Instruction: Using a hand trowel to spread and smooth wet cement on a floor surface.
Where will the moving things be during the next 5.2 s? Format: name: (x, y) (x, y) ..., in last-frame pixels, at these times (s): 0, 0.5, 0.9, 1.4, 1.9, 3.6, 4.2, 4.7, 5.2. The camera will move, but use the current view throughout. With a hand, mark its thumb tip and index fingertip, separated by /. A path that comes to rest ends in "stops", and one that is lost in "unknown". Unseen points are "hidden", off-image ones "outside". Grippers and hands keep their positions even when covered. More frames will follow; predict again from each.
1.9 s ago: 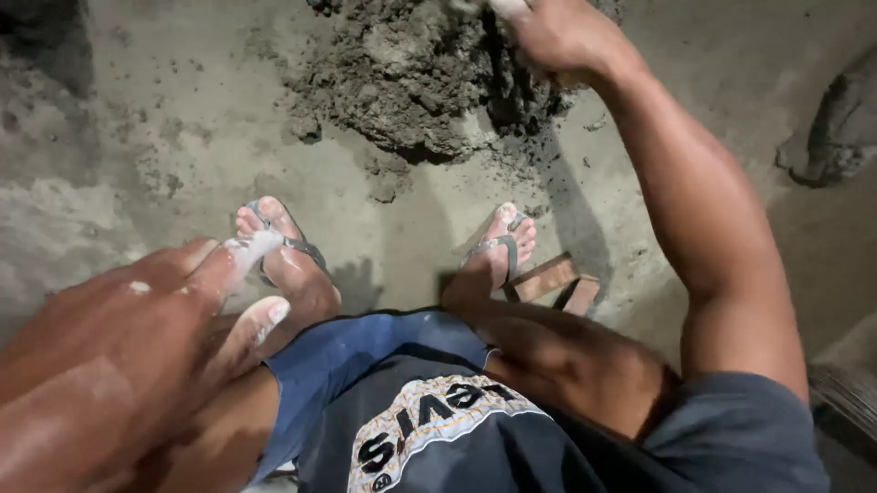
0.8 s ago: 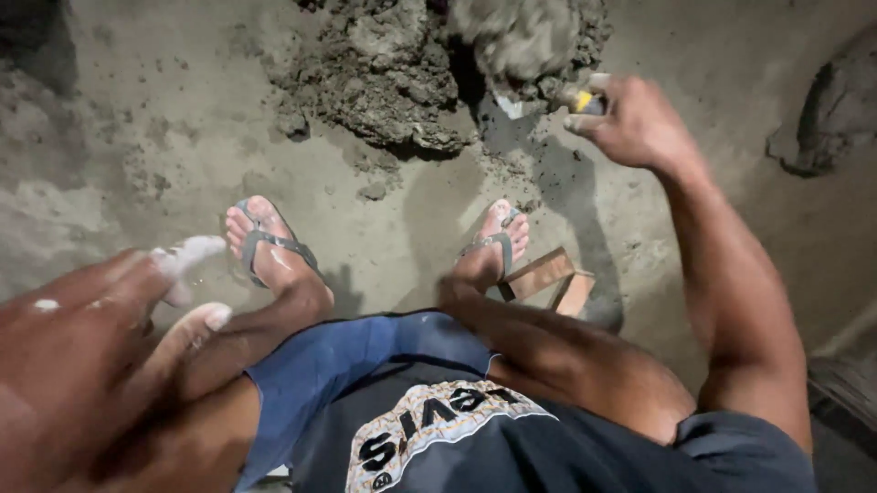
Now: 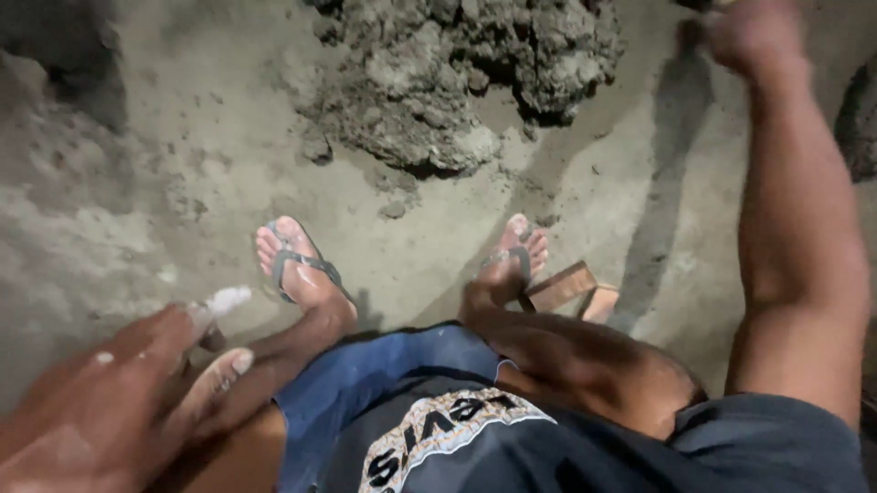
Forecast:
steel trowel with yellow and grey handle: (706, 5) (656, 38) (578, 123) (625, 43) (688, 72) hidden (619, 188) (557, 84) (646, 40)
left hand: (239, 362)/(208, 349) (220, 330)/(207, 303) (256, 338)/(271, 293) (260, 318)/(243, 301) (230, 322)/(223, 294) (233, 379)/(210, 368) (239, 313)/(228, 293) (254, 328)/(277, 278) (272, 299)/(270, 239)
right hand: (729, 30)/(729, 47) (657, 106)/(684, 91) (578, 169)/(579, 170) (608, 100)/(629, 73) (670, 113)/(669, 113) unknown

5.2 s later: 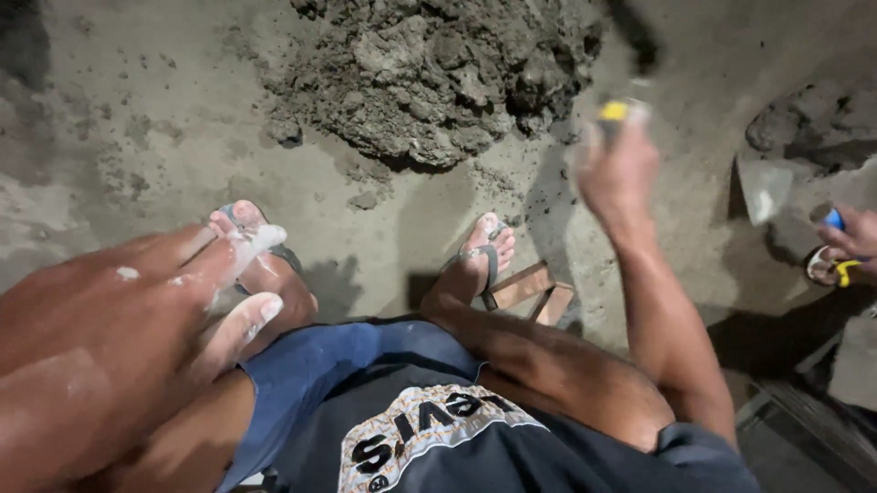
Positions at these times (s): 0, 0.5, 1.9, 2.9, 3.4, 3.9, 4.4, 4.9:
steel trowel with yellow and grey handle: (633, 71) (563, 61) (572, 76) (702, 91) (660, 67) (569, 5) (726, 58) (569, 47)
left hand: (263, 308)/(258, 240) (238, 345)/(260, 285) (240, 332)/(227, 304) (196, 326)/(182, 296) (231, 325)/(220, 287) (232, 354)/(222, 312) (213, 334)/(191, 301) (200, 362)/(200, 310)
right hand: (589, 126)/(608, 118) (568, 118)/(573, 119) (564, 126)/(579, 115) (681, 125)/(685, 135) (657, 97)/(667, 85) (589, 44)/(593, 35) (723, 95)/(732, 95) (595, 80)/(591, 73)

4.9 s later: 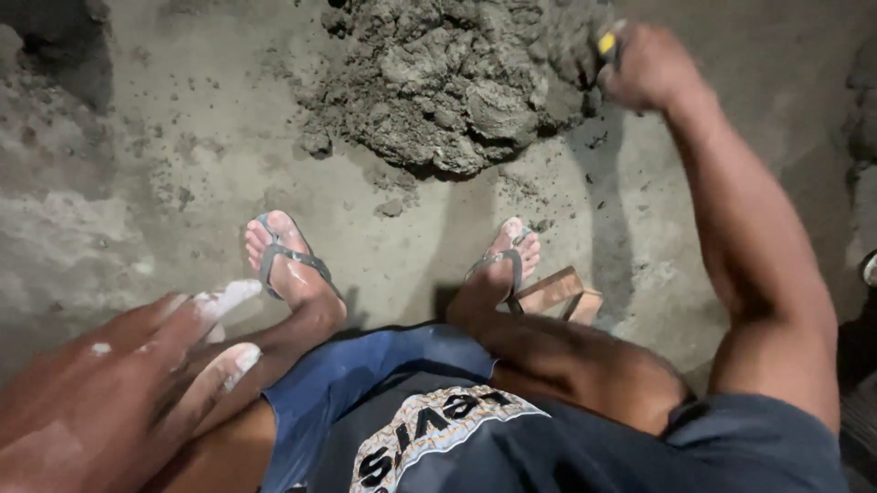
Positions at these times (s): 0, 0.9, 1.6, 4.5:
steel trowel with yellow and grey handle: (592, 44) (569, 95) (683, 99) (553, 133)
left hand: (238, 356)/(238, 309) (238, 357)/(245, 309) (231, 335)/(257, 268) (273, 301)/(316, 282)
right hand: (620, 75)/(616, 69) (560, 158)/(566, 151) (653, 152)/(660, 160) (595, 148)/(613, 142)

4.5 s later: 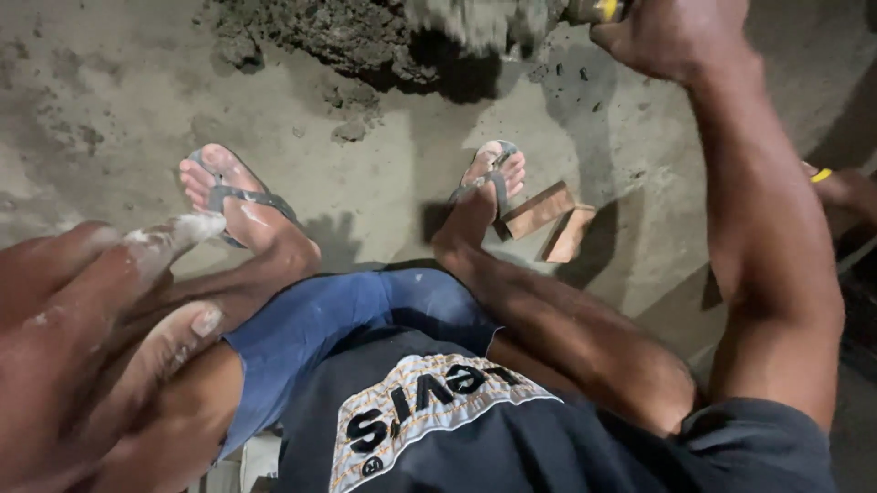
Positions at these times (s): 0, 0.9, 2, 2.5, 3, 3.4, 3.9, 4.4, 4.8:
steel trowel with yellow and grey handle: (548, 11) (616, 127) outside (454, 154) (440, 62) (531, 2) (407, 186) (375, 48) outside
left hand: (159, 293)/(233, 252) (157, 262)/(195, 249) (173, 323)/(157, 276) (159, 295)/(127, 277) (183, 367)/(185, 285) (166, 332)/(160, 295) (178, 317)/(154, 267) (176, 365)/(164, 292) (179, 330)/(139, 260)
right hand: (602, 28)/(625, 18) (686, 123)/(670, 109) outside/(589, 4) (531, 193)/(490, 173) (474, 112)/(485, 113) (516, 92)/(516, 88) (455, 208)/(469, 183) (414, 87)/(417, 87) (431, 35)/(439, 38)

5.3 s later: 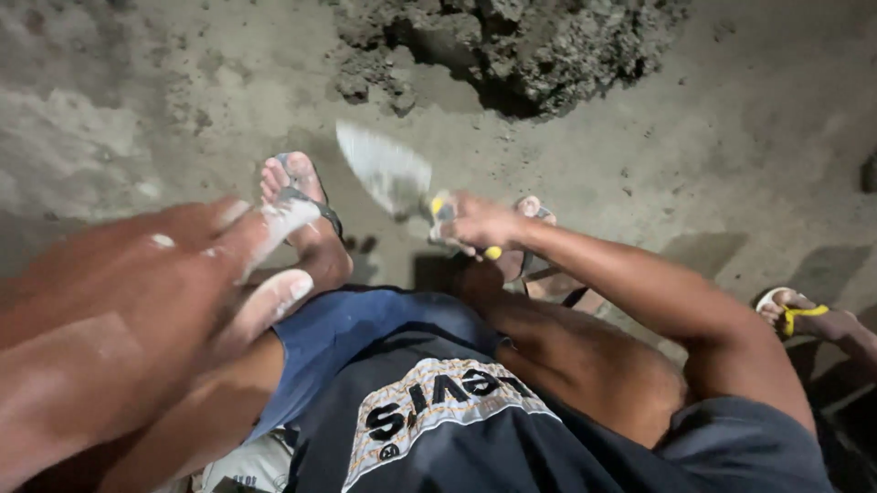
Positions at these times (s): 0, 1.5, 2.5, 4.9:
steel trowel with yellow and grey handle: (403, 183) (591, 99) (631, 84) outside
left hand: (291, 287)/(286, 233) (338, 283)/(342, 206) (375, 263)/(354, 231) (297, 343)/(281, 297)
right hand: (435, 234)/(443, 233) (618, 149)/(607, 170) (635, 119)/(639, 139) outside

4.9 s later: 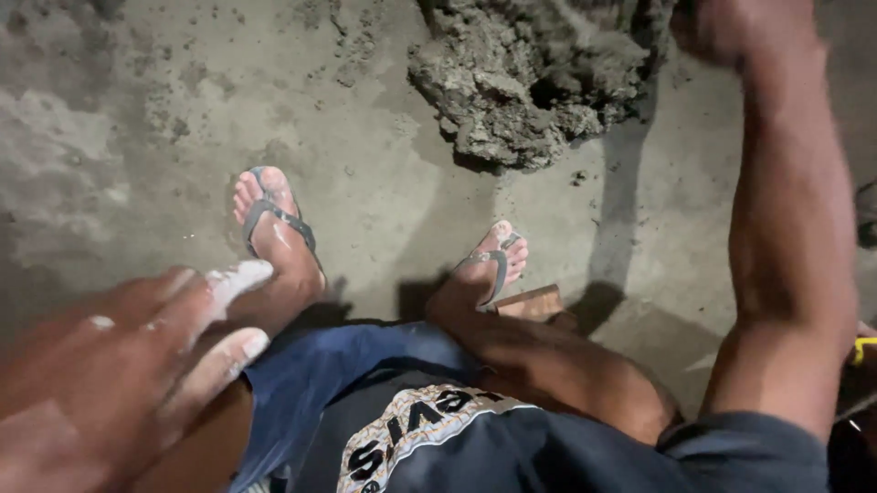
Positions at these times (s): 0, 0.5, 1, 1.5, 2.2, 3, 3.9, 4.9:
steel trowel with yellow and grey handle: (650, 16) (720, 186) (626, 100) (682, 101) (658, 70) (775, 72) (648, 212) (672, 99)
left hand: (246, 346)/(235, 300) (299, 259)/(285, 237) (306, 294)/(318, 230) (337, 261)/(322, 219) (280, 287)/(306, 241) (261, 287)/(288, 241) (330, 242)/(335, 185) (313, 271)/(329, 200)
right hand: (694, 14)/outside (700, 229)/(705, 235) (608, 152)/(611, 152) (639, 136)/(661, 130) (635, 125)/(640, 129) (764, 98)/(784, 102) (654, 244)/(667, 251) (638, 138)/(662, 124)

